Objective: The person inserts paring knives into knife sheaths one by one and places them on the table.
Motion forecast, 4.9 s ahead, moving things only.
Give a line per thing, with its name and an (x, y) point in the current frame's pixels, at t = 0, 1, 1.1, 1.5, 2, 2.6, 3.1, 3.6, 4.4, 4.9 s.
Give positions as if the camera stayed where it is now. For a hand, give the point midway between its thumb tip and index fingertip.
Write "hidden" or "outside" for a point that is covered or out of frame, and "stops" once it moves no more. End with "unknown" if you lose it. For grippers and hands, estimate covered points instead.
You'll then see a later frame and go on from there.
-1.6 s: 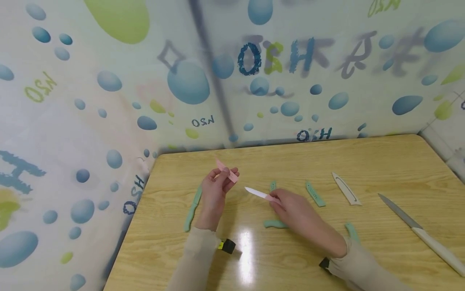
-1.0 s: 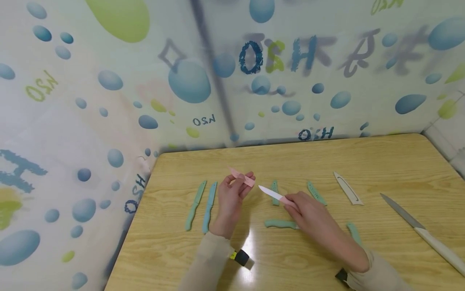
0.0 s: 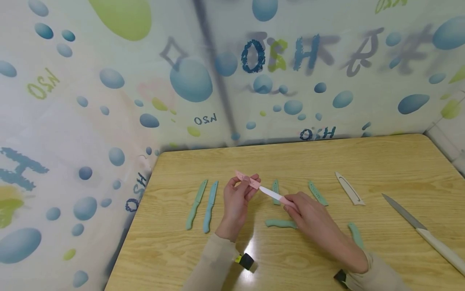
pink knife sheath: (248, 180) (249, 183) (248, 183) (251, 184) (255, 186) (258, 188) (260, 188) (263, 189) stops
left hand: (243, 177) (243, 179) (243, 179) (246, 181) (250, 183) (252, 184) (255, 186) (258, 187) stops

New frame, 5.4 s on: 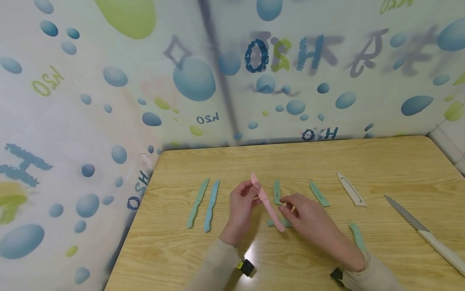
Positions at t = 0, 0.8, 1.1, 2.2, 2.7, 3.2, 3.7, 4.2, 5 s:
pink-handled paring knife: (268, 205) (235, 201) (230, 202) (228, 204) stops
pink knife sheath: (259, 188) (238, 184) (236, 186) (234, 190) stops
green knife sheath: (278, 192) (278, 192) (278, 192) (278, 192) (278, 192) (278, 193) (280, 186) (280, 186) (264, 179)
left hand: (255, 182) (235, 178) (234, 181) (234, 180) (264, 181) (275, 191) (272, 190) (272, 190) (261, 177)
right hand: (276, 205) (277, 205) (276, 205) (288, 204) (297, 203) (298, 204) (294, 204) (288, 205) (274, 213)

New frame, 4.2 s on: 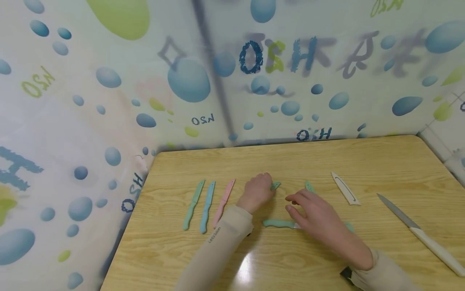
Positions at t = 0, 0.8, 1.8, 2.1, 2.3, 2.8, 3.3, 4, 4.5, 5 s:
green-handled paring knife: (292, 225) (276, 223) (293, 211) (290, 213) (289, 212) (288, 213) (286, 211) (290, 202) (286, 197) (283, 189)
green knife sheath: (275, 186) (259, 180) (252, 179) (251, 178) (251, 178) (251, 177) (250, 178) (249, 178) (246, 177) (247, 172)
left hand: (267, 190) (256, 177) (248, 176) (247, 175) (247, 175) (246, 175) (245, 176) (243, 175) (241, 174) (242, 169)
right hand: (283, 205) (270, 213) (272, 231) (285, 232) (285, 228) (284, 221) (289, 216) (287, 205) (283, 200) (280, 194)

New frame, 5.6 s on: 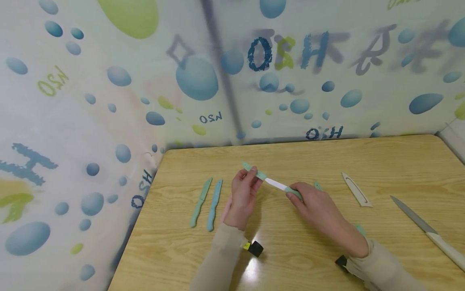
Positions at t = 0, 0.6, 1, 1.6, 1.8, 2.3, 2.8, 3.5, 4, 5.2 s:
green knife sheath: (254, 171) (254, 172) (255, 172) (258, 173) (258, 173) (261, 174) (264, 175) (265, 178) (266, 178) (269, 182)
left hand: (250, 168) (249, 168) (250, 168) (253, 169) (253, 170) (256, 171) (259, 172) (260, 175) (262, 175) (265, 179)

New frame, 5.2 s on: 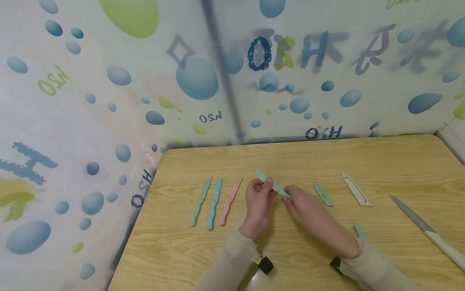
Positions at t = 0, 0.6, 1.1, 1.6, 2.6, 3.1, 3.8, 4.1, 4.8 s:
green-handled paring knife: (283, 192) (260, 203) (251, 205) stops
green knife sheath: (268, 181) (262, 186) (253, 190) (254, 192) (258, 191) stops
green slotted knife sheath: (323, 194) (323, 194) (323, 195) (322, 195) (323, 192) (315, 188) (299, 194) (297, 195) (281, 191)
left hand: (264, 178) (257, 182) (251, 183) (249, 185) (259, 176) (260, 176) (281, 182) (284, 184) (269, 182)
right hand: (280, 196) (292, 195) (311, 188) (318, 185) (322, 199) (313, 191) (295, 196) (292, 198) (339, 219)

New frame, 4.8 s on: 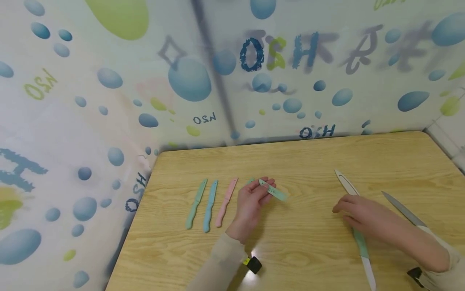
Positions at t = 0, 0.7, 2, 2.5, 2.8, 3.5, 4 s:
green-handled paring knife with wider blade: (364, 255) (351, 249) (328, 211) (319, 208) (313, 208) (308, 207) (307, 206)
green slotted knife sheath: (274, 191) (265, 189) (263, 189) (265, 190) (266, 190) stops
left hand: (264, 182) (255, 181) stops
right hand: (333, 217) (347, 244) (327, 214) (318, 213) (312, 213) (306, 212) (304, 210)

